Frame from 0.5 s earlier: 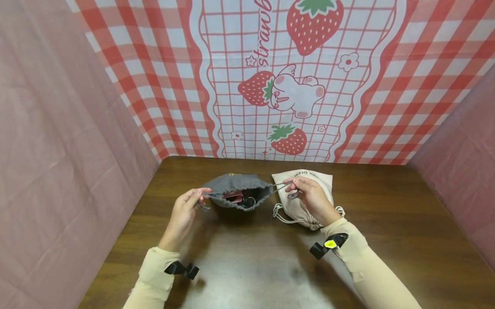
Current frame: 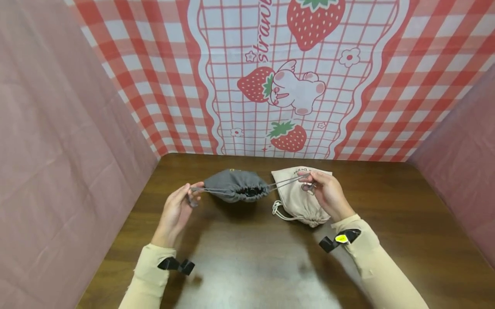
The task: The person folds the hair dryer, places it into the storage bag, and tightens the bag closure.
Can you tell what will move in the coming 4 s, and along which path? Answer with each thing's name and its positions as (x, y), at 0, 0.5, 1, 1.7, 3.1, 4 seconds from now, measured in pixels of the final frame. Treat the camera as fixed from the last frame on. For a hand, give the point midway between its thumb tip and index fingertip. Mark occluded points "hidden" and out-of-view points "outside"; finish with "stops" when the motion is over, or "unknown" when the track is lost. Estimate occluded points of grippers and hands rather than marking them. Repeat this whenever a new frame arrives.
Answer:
gray drawstring bag: (235, 185) (239, 186) (236, 187) (238, 192) (238, 199) (239, 199)
left hand: (196, 188) (205, 180) (189, 187) (199, 191) (222, 202) (226, 204)
right hand: (313, 175) (304, 170) (308, 176) (301, 184) (275, 187) (269, 188)

